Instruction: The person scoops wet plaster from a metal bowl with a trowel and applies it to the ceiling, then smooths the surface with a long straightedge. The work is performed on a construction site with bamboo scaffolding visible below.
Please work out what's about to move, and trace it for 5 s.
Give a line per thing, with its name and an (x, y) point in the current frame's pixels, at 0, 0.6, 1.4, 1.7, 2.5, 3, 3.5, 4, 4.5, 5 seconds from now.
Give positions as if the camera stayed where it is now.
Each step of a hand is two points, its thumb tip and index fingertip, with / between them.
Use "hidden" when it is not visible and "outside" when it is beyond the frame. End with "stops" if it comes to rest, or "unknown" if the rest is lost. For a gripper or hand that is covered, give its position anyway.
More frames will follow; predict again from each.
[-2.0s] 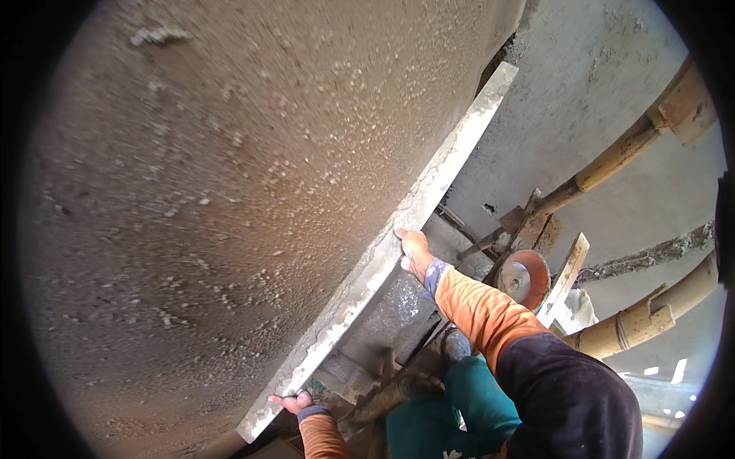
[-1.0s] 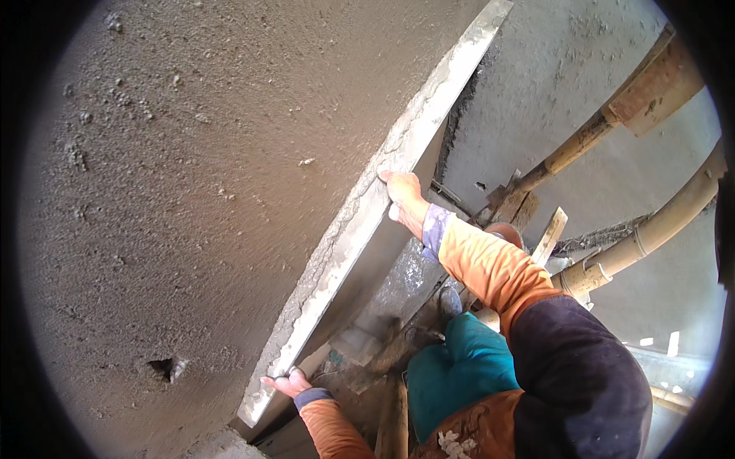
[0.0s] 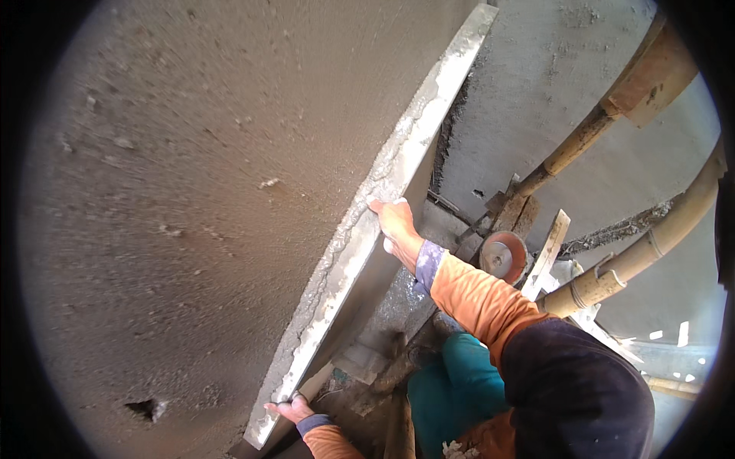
long metal straightedge: (350, 246) (357, 265) (353, 268) (355, 264) (338, 266) (324, 268) (310, 263) (261, 352) (199, 292) (155, 269)
left hand: (260, 404)/(270, 387) (283, 375)/(293, 363) (285, 370)/(294, 359) (278, 379)/(287, 366) (249, 411)/(261, 393) (237, 420)/(243, 405) (226, 431)/(234, 414) (208, 444)/(220, 424) outside/(175, 445) outside/(160, 458)
right hand: (368, 199)/(381, 206) (370, 233)/(376, 237) (366, 237)/(368, 240) (372, 229)/(377, 231) (364, 203)/(372, 209) (357, 182)/(359, 186) (350, 151)/(359, 156) (362, 111)/(359, 119) (319, 16)/(314, 28) (230, 16)/(248, 27)

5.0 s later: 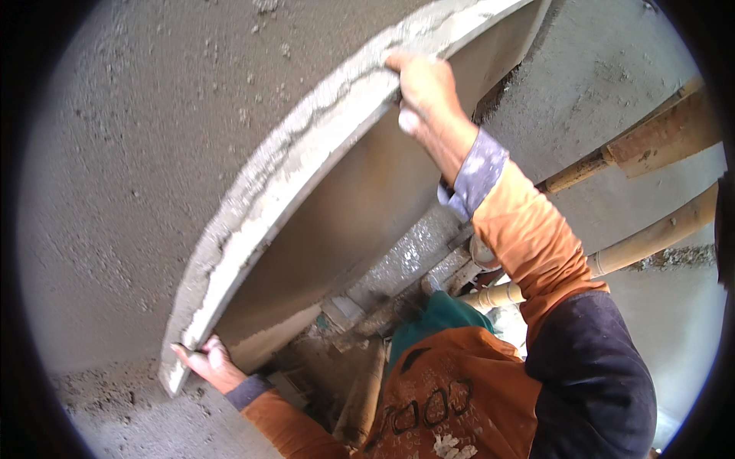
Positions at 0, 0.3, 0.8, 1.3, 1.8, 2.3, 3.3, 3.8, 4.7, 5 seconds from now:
long metal straightedge: (293, 155) (348, 170) (371, 199) (359, 203) (345, 218) (349, 212) (352, 213) (334, 229) (288, 233) (280, 227)
left hand: (169, 346)/(178, 331) (208, 332)/(219, 319) (247, 320)/(258, 307) (235, 325)/(246, 312) (219, 343)/(236, 329) (217, 335)/(240, 321) (245, 321)/(260, 308) (254, 308)/(269, 298) (223, 313)/(236, 301) (204, 314)/(211, 303)
right hand: (384, 55)/(388, 61) (391, 115)/(395, 118) (392, 165)/(400, 168) (386, 172)/(390, 176) (376, 181)/(377, 183) (381, 178)/(379, 179) (383, 169)/(385, 169) (390, 158)/(395, 158) (387, 106)/(385, 107) (376, 92)/(376, 90)

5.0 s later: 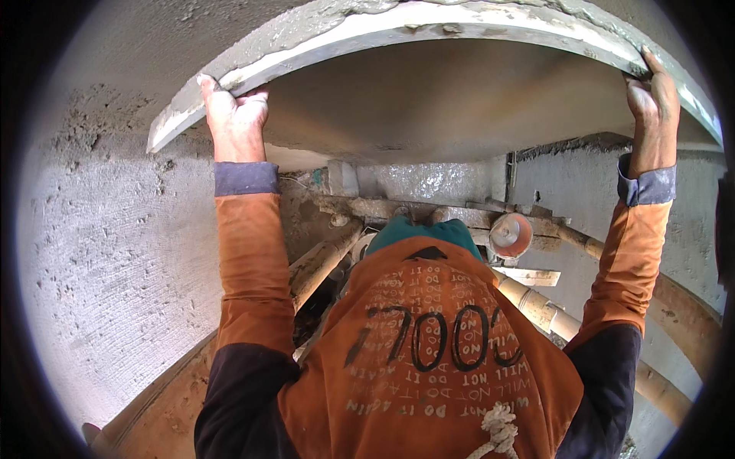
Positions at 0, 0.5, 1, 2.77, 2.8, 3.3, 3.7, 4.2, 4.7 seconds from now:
long metal straightedge: (442, 17) outside hidden (421, 145) (419, 145) (419, 144) (411, 140) (408, 134) (406, 127)
left hand: (198, 76)/(220, 67) (128, 57)/(155, 34) (70, 93)/(104, 56) (353, 150)/(364, 152) (352, 151)/(363, 151) (348, 149)/(357, 151) (337, 147)/(347, 148) (325, 144)/(336, 144) (309, 137)/(324, 136)

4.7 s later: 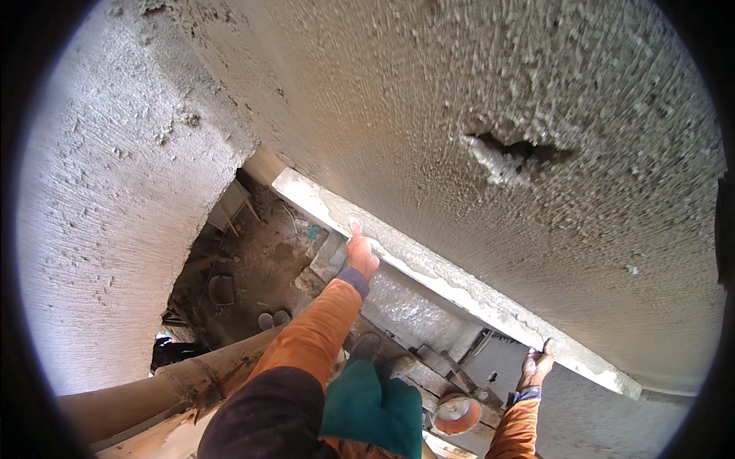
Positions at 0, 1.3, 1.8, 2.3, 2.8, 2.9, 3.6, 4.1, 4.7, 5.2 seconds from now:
long metal straightedge: (448, 282) (543, 214) (559, 217) (461, 292) (466, 284) (466, 284) (481, 261) (518, 213) (505, 231) (430, 299)
left hand: (351, 221)/(363, 230) (285, 34)/(311, 56) (265, 42)/(289, 70) (327, 212)/(346, 219) (354, 221)/(370, 225) (352, 219)/(367, 224) (334, 182)/(351, 192) (306, 105)/(338, 122) (297, 116)/(337, 137) (338, 250)/(355, 252)
right hand: (552, 341)/(550, 336) (651, 341)/(643, 332) (658, 345)/(655, 336) (568, 351)/(564, 343) (565, 341)/(562, 336) (564, 340)/(561, 335) (605, 346)/(600, 341) (660, 348)/(651, 341) (641, 347)/(635, 341) (523, 342)/(519, 337)

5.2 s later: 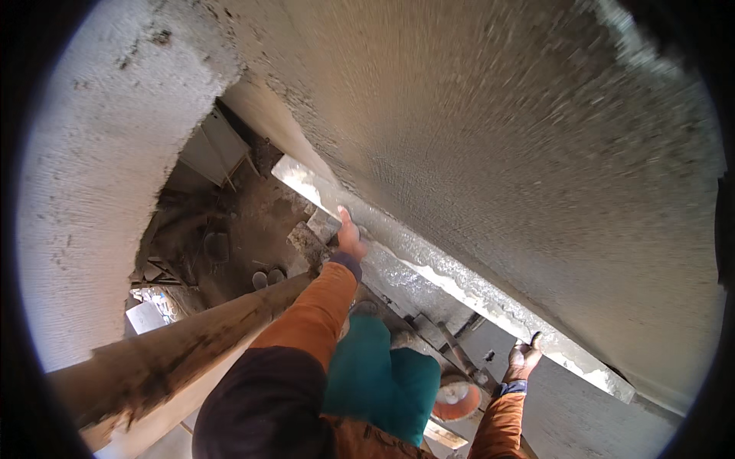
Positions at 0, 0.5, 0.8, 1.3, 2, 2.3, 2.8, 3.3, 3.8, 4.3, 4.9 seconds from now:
long metal straightedge: (446, 273) (436, 260) (438, 253) (437, 248) (471, 238) (505, 222) (605, 160) hidden (509, 399) (508, 404) (469, 384)
left hand: (341, 206)/(361, 211) (364, 206)/(376, 214) (369, 201)/(375, 212) (360, 189)/(367, 197) (347, 149)/(360, 159) (343, 97)/(358, 123) outside unknown
right hand: (543, 334)/(538, 328) (508, 311)/(507, 307) (502, 302)/(501, 298) (514, 306)/(513, 302) (570, 323)/(568, 318) (608, 330)/(600, 322) (679, 341)/(669, 330) unknown

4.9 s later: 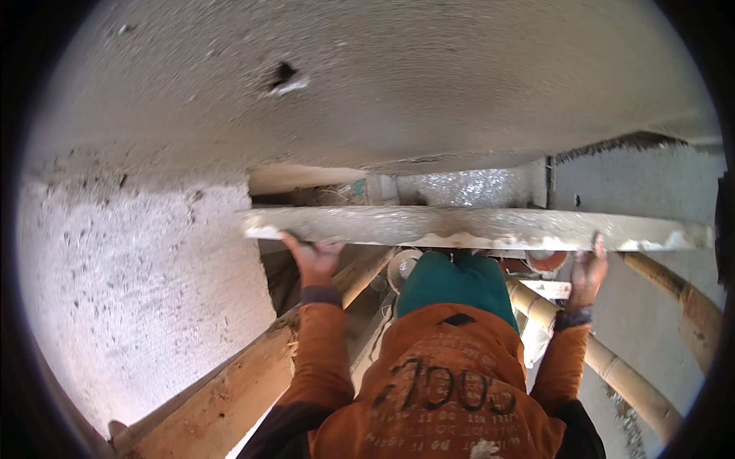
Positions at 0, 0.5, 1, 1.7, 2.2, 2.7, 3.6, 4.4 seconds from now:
long metal straightedge: (465, 227) (521, 228) (598, 241) (621, 209) (596, 130) (633, 177) (666, 188) (627, 139)
left hand: (282, 232)/(312, 214) (369, 225)/(380, 230) (406, 248)/(395, 238) (638, 231)/(633, 156) unknown
right hand: (598, 238)/(597, 229) (640, 250)/(626, 230) (620, 254)/(618, 248) (583, 223)/(582, 222) (549, 215)/(549, 210) (550, 211)/(552, 197) (701, 221)/(694, 194) (679, 198)/(686, 179)

